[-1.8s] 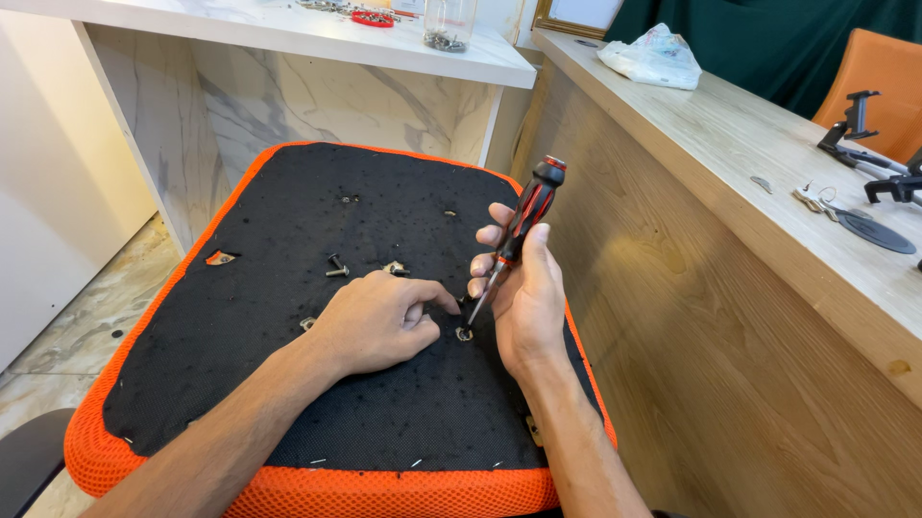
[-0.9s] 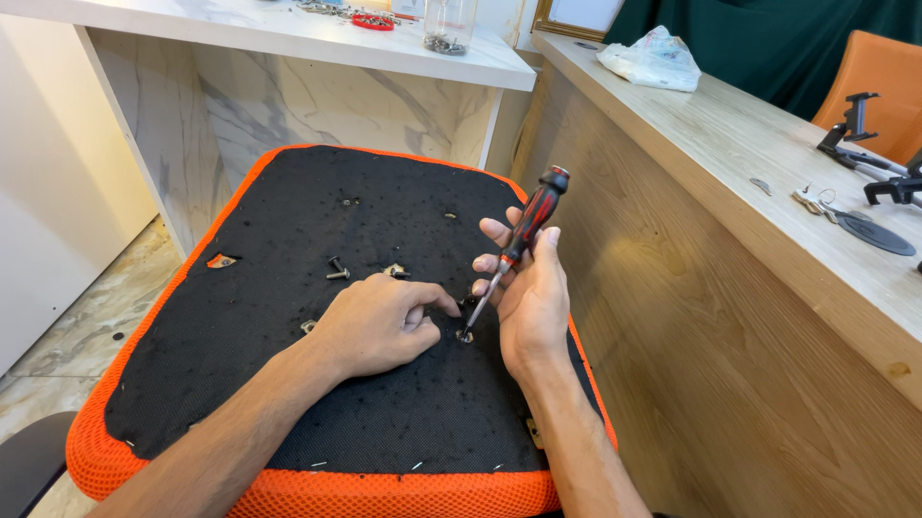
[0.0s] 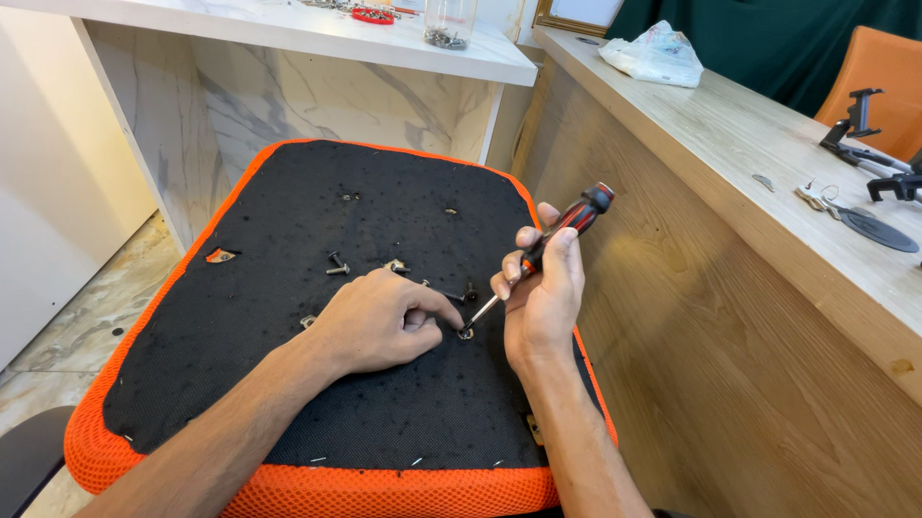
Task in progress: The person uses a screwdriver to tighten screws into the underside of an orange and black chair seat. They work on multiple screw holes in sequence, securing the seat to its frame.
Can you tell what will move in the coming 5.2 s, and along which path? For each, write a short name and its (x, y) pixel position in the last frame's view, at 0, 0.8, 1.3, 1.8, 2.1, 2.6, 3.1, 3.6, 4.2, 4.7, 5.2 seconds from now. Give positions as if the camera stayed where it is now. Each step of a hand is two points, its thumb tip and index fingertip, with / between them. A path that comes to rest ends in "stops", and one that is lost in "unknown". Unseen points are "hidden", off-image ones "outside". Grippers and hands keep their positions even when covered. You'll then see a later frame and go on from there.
red and black screwdriver: (542, 252) (530, 244) (536, 244) (527, 240) (523, 234) (530, 239) (524, 238) (512, 232) (508, 232) (507, 235) (516, 233)
right hand: (576, 229)/(544, 209) (548, 227)/(524, 205) (551, 229)/(529, 207) (557, 227)/(507, 206) (553, 224)/(508, 209) (565, 226)/(518, 209) (556, 226)/(513, 209) (532, 225)/(489, 203) (528, 225)/(488, 206) (515, 228)/(495, 213) (523, 225)/(502, 204)

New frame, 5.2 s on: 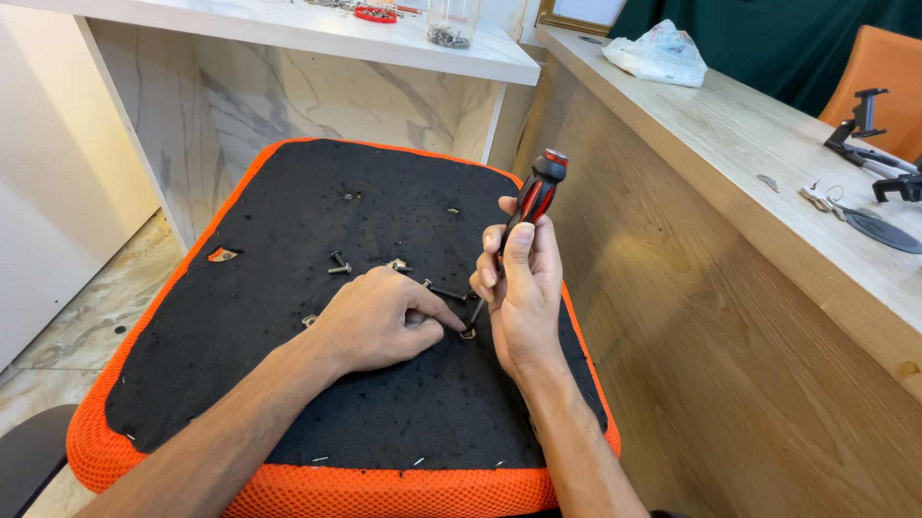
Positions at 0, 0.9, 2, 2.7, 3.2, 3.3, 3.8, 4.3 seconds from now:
right hand: (525, 224)/(503, 203) (516, 220)/(501, 232) (571, 226)/(514, 216) (516, 224)/(506, 216) (521, 222)/(504, 219) (534, 219)/(506, 215) (549, 222)/(510, 213) (561, 227)/(512, 210)

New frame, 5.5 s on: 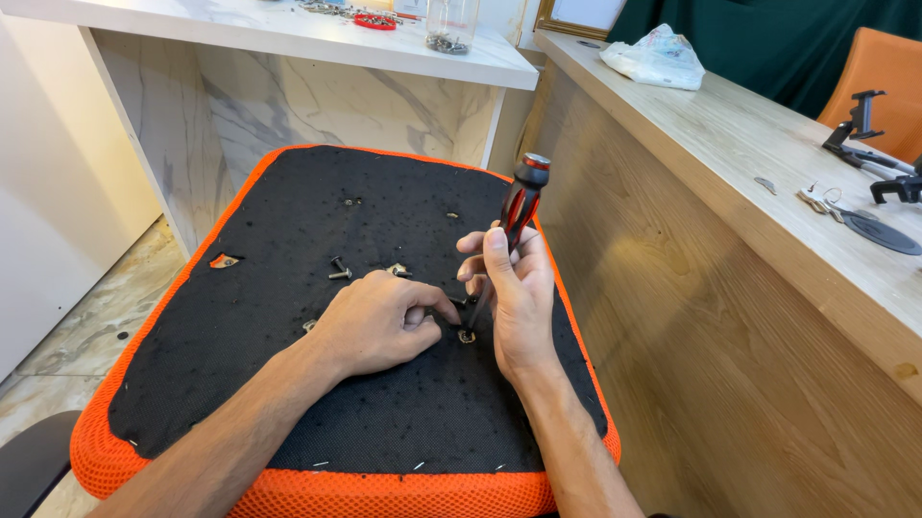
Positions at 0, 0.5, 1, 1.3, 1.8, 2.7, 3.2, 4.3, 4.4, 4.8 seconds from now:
right hand: (497, 228)/(489, 224) (503, 229)/(492, 224) (512, 228)/(495, 220) (513, 223)/(490, 215) (515, 220)/(491, 214) (502, 224)/(482, 215) (504, 227)/(489, 220) (527, 232)/(491, 222) (551, 230)/(488, 215) (536, 232)/(498, 220)

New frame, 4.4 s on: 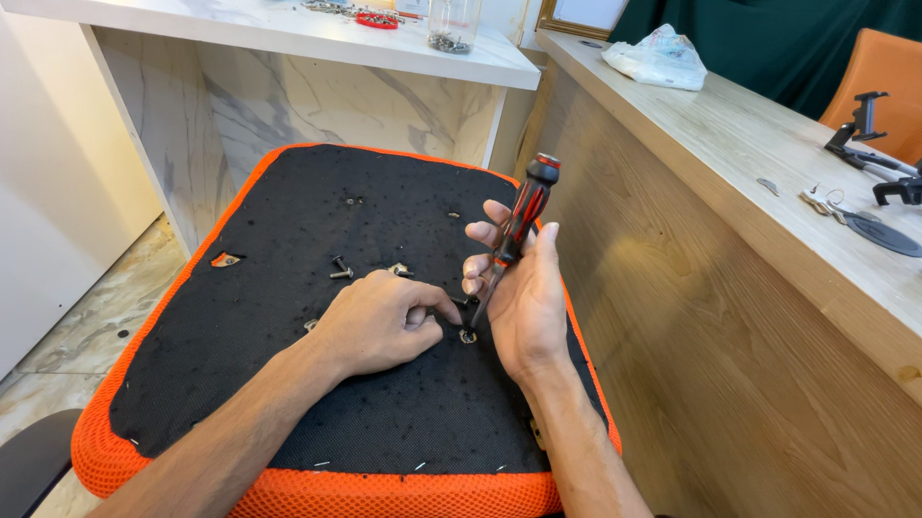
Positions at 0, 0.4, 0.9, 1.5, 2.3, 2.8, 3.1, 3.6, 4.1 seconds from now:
left hand: (434, 327)/(453, 321) (432, 329)/(453, 323) (432, 329)/(453, 322) (431, 328)/(452, 322) (432, 329)/(454, 323) (433, 329)/(454, 321) (433, 329)/(452, 323) (433, 295)/(439, 225) (443, 327)/(439, 286)
right hand: (555, 230)/(492, 215) (539, 233)/(501, 220) (542, 231)/(504, 218) (526, 229)/(489, 218) (537, 233)/(493, 223) (541, 230)/(499, 213) (515, 232)/(497, 222) (536, 233)/(496, 224) (525, 233)/(505, 226)

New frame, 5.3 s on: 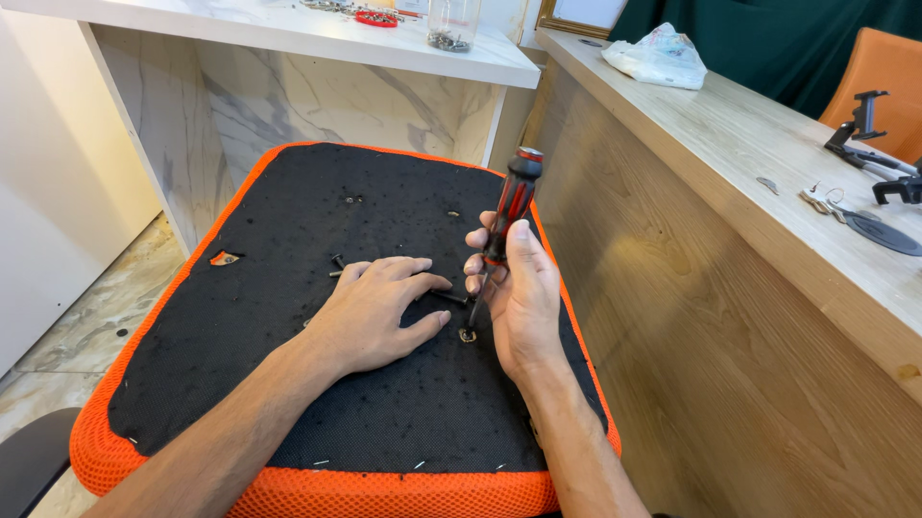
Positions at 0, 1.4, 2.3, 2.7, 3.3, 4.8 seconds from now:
red and black screwdriver: (503, 230) (508, 234) (502, 231) (506, 232) (518, 237) (560, 285)
left hand: (442, 323)/(441, 287) (443, 323)/(439, 287) (442, 323)/(439, 288) (442, 322)/(440, 287) (441, 323)/(440, 287) (407, 289)/(407, 280)
right hand: (524, 224)/(487, 215) (508, 227)/(492, 220) (511, 223)/(486, 218) (537, 223)/(490, 213) (516, 222)/(505, 224) (580, 259)/(560, 265)

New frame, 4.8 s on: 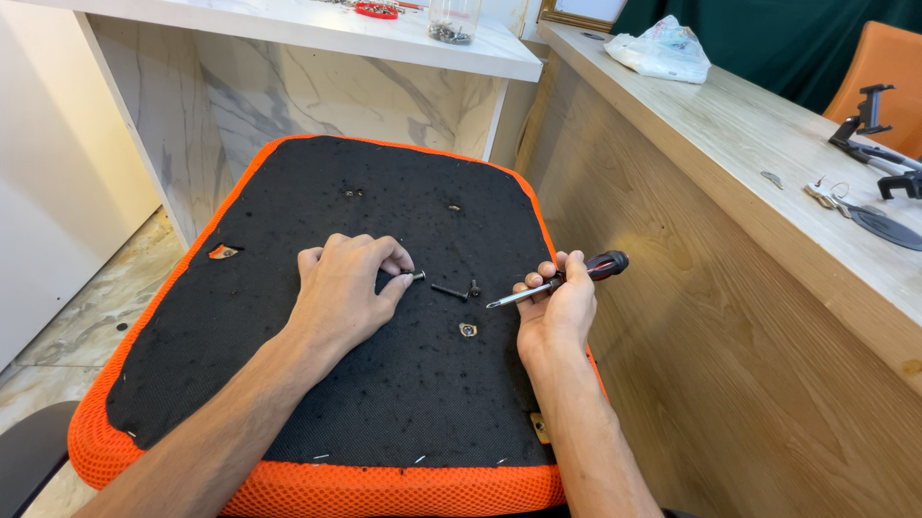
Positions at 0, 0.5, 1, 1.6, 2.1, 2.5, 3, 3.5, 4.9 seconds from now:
red and black screwdriver: (562, 279) (562, 280) (562, 280) (559, 281) (560, 280) (560, 281) (559, 279) (425, 227) (396, 222)
short silver screw: (415, 275) (420, 267) (426, 258) (277, 302) (287, 304) (307, 303) (313, 309) (317, 309) (313, 321)
left hand: (407, 284)/(407, 274) (420, 293)/(412, 286) (415, 260)/(423, 249) (284, 307)/(290, 297) (297, 317)/(300, 297) (315, 316)/(313, 303) (319, 326)/(319, 307) (321, 328)/(320, 308) (287, 311)/(316, 285)
right hand: (582, 253)/(561, 259) (581, 254)/(561, 259) (581, 256)/(561, 261) (579, 258)/(560, 263) (578, 257)/(560, 261) (577, 257)/(559, 262) (591, 261)/(558, 259) (440, 213)/(423, 194) (384, 220)/(395, 186)

